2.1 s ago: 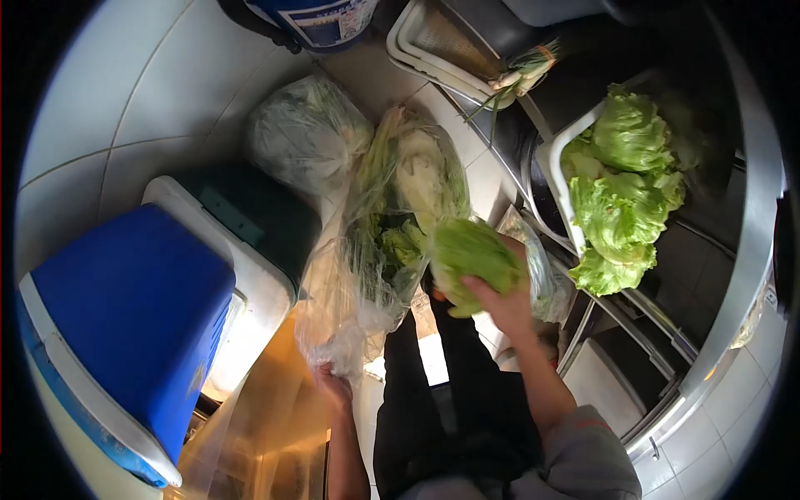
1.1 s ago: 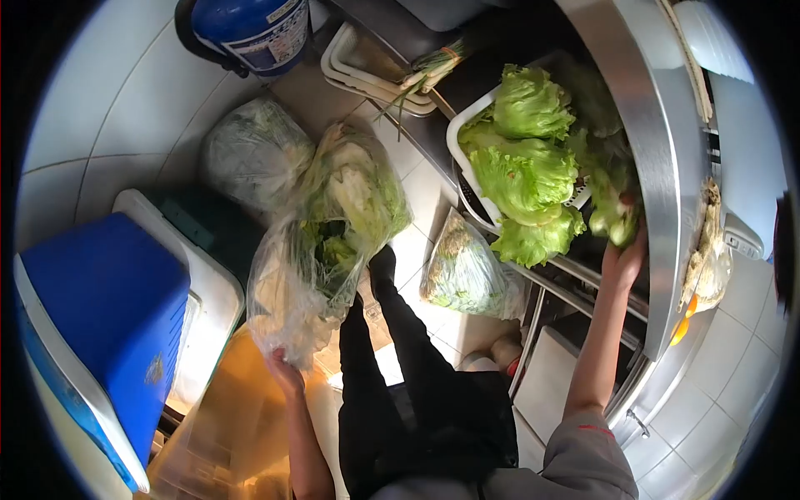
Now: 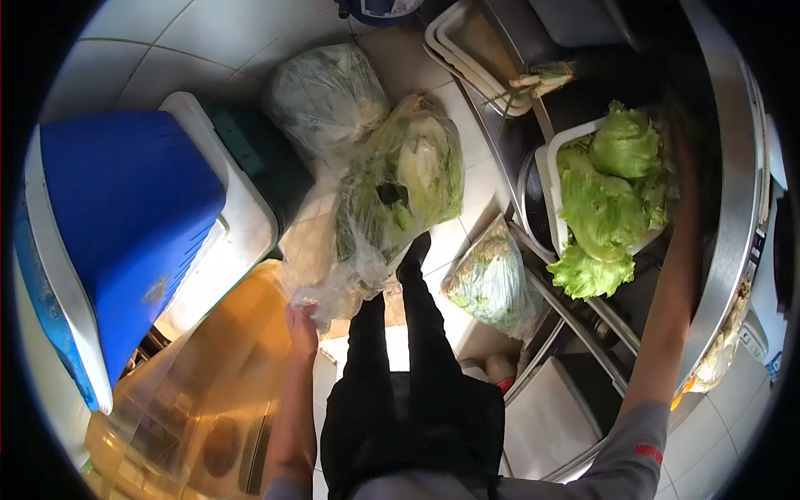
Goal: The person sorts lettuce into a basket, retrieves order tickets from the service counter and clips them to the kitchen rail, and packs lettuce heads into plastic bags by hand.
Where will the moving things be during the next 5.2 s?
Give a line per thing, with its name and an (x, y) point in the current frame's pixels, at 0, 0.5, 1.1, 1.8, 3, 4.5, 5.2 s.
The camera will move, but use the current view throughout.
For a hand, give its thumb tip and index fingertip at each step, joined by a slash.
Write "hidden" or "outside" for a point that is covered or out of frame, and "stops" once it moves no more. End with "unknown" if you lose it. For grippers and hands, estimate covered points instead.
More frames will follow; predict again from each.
leafy lettuce head with brown stem: (641, 102) (600, 79) stops
round pale lettuce head: hidden hidden hidden (388, 229) (553, 319) (648, 260) (648, 260)
light green lettuce head: hidden hidden hidden hidden (382, 159) (382, 159) (376, 218)
large clear plastic bag of vegetables: (375, 206) (374, 208) (370, 206) (369, 206) (392, 198) (374, 204) (362, 199)
left hand: (305, 309)/(306, 298) (314, 326)/(315, 314) (311, 326)/(308, 307) (300, 321)/(294, 302) (299, 301)/(299, 288) (302, 311)/(295, 293) (286, 307)/(285, 291)
right hand: (675, 118)/(684, 113) (388, 233)/(385, 226) (388, 243)/(382, 213) (394, 248)/(392, 204) (584, 339)/(573, 282) (405, 254)/(403, 246) (393, 227)/(388, 205)

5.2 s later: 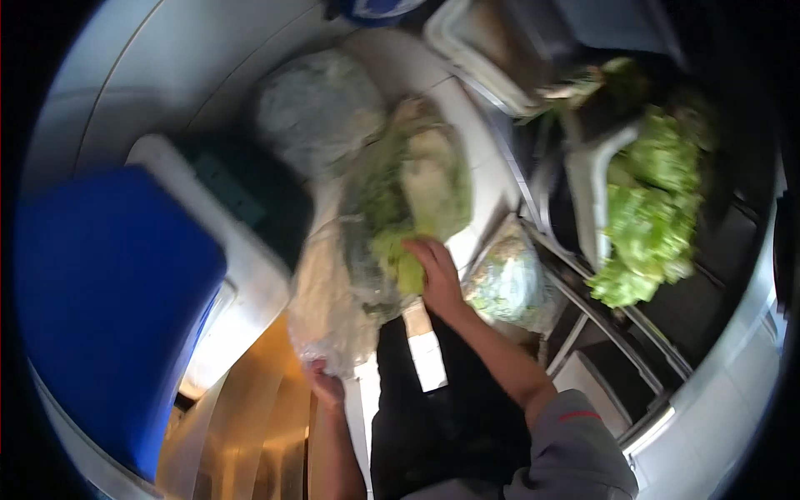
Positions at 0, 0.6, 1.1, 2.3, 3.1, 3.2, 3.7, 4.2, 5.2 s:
leafy lettuce head with brown stem: (624, 82) (624, 82) (624, 82) (624, 82) (615, 75) (614, 74) (609, 69) hidden hidden
light green lettuce head: (404, 259) (693, 240) (693, 240) (693, 240) (693, 240) (693, 240) (693, 240) hidden hidden
large clear plastic bag of vegetables: (379, 231) (381, 225) (403, 230) (360, 162) (382, 175) stops
left hand: (315, 361)/(311, 343) (313, 357)/(318, 351) (332, 374)/(331, 361) (287, 105)/(284, 111) (416, 353)/(401, 321) (387, 360)/(374, 332) (374, 397)/(368, 382) (401, 397)/(391, 371) outside/(569, 489)
right hand: (423, 264)/(417, 243) (709, 282)/(706, 263) (483, 277)/(489, 267) (391, 236)/(387, 238) (461, 330)/(444, 306) (553, 260)/(547, 231) (609, 52)/(607, 54) (732, 279)/(728, 247) (550, 464)/(536, 456)

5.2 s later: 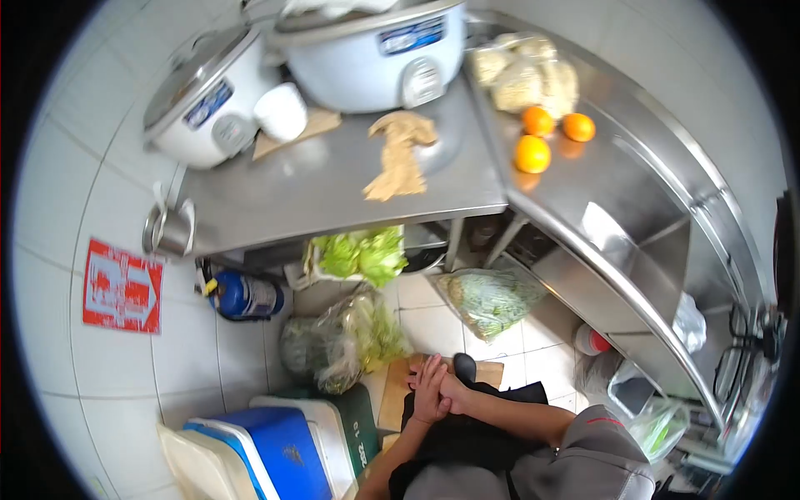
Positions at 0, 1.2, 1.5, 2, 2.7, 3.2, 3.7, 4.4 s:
left hand: (452, 398)/(445, 365) (568, 382)/(563, 379) (629, 392)/(625, 390) (664, 454)/(659, 451) (657, 482)/(654, 478) (698, 485)/(694, 485) outside unknown
right hand: (431, 365)/(410, 369) (626, 491)/(626, 493) outside unknown

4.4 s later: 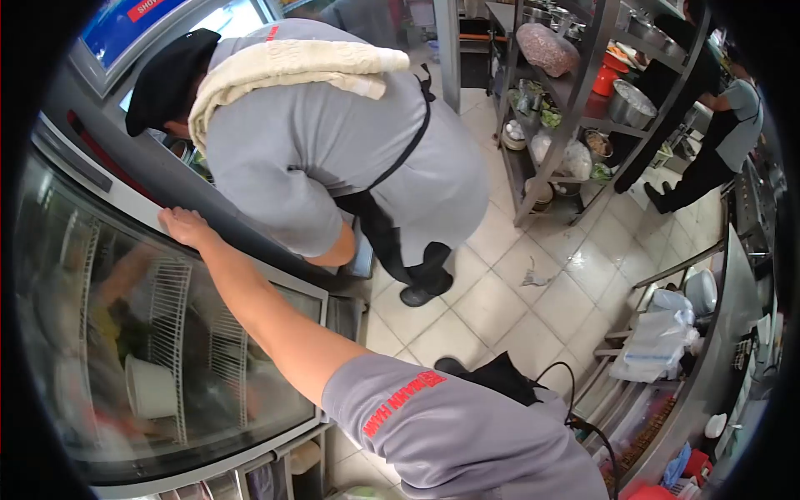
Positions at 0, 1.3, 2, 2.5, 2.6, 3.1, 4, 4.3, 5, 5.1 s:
glass refrigerator door: (175, 325) outside outside outside outside outside stops
plastic tray of red chilies: hidden hidden hidden hidden hidden (287, 335) (381, 404) (397, 408) (396, 399) (391, 398)
left hand: (199, 227)/(180, 218) (466, 481)/(449, 486) outside outside outside (437, 492)/(443, 488) (396, 417)/(389, 421) (412, 424)/(406, 427) (408, 414)/(402, 416) (403, 412)/(397, 415)
right hand: (172, 207)/(182, 216) (455, 478)/(436, 465) (275, 324)/(278, 324) (236, 314)/(236, 309) (243, 314)/(238, 310) (304, 324)/(304, 326) (390, 368)/(373, 358) (272, 352)/(258, 331) (274, 325)/(272, 316) (292, 329)/(291, 323)

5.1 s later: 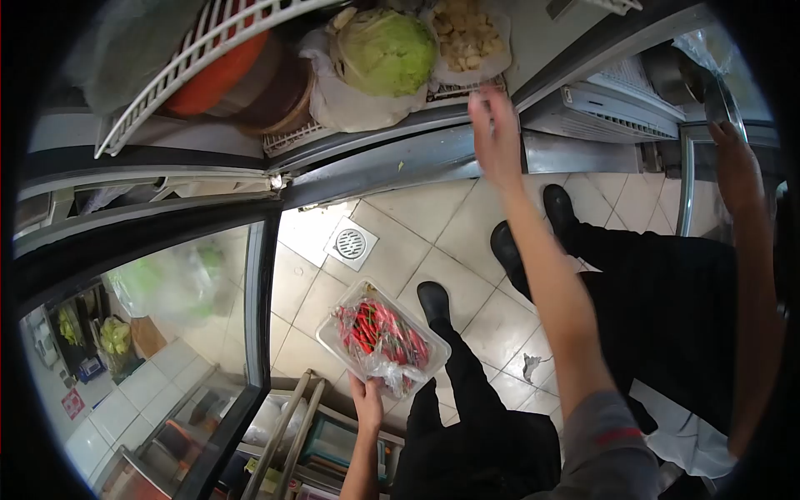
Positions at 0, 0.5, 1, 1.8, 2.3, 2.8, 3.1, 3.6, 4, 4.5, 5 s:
plastic tray of red chilies: (382, 339) (386, 291) (362, 377) (374, 381) (370, 388) (380, 386) (384, 336) (447, 72) (446, 50) (447, 42) (447, 42)
round green cabbage: (384, 52) (384, 52) (386, 61) (398, 68) outside outside outside outside outside outside outside
left hand: (373, 380)/(360, 360) (373, 351)/(355, 320) (357, 414)/(344, 394) (370, 423)/(359, 402) (365, 429)/(355, 411) (373, 428)/(362, 407) (375, 382)/(359, 355) (363, 306)/(344, 265) (364, 392)/(367, 376) (381, 387)/(384, 364) (377, 380)/(376, 354)
right hand: (473, 115)/(475, 101) (481, 205)/(480, 179) (425, 31)/(442, 61) (434, 58)/(422, 59) unknown

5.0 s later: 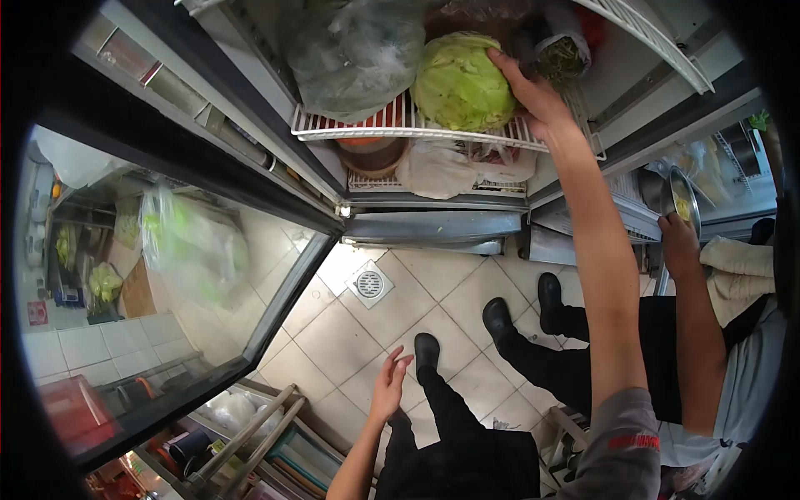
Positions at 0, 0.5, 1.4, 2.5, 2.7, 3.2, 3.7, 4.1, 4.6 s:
glass refrigerator door: (152, 281) (152, 281) (152, 281) (46, 303) (51, 269) (286, 384) (341, 241) (484, 117) (525, 87)
plastic tray of red chilies: (502, 161) (502, 161) (491, 162) (492, 200) hidden hidden hidden hidden hidden
left hand: (402, 362)/(401, 348) (421, 361)/(421, 346) (365, 399)/(368, 390) (118, 454)/(111, 420) (141, 469)/(135, 450) outside outside outside outside
right hand: (492, 56)/(499, 69) (502, 53)/(495, 70) (508, 158)/(504, 159) (429, 436)/(436, 439) outside/(323, 498) outside outside/(459, 497) outside/(582, 471) (557, 387)/(618, 369)

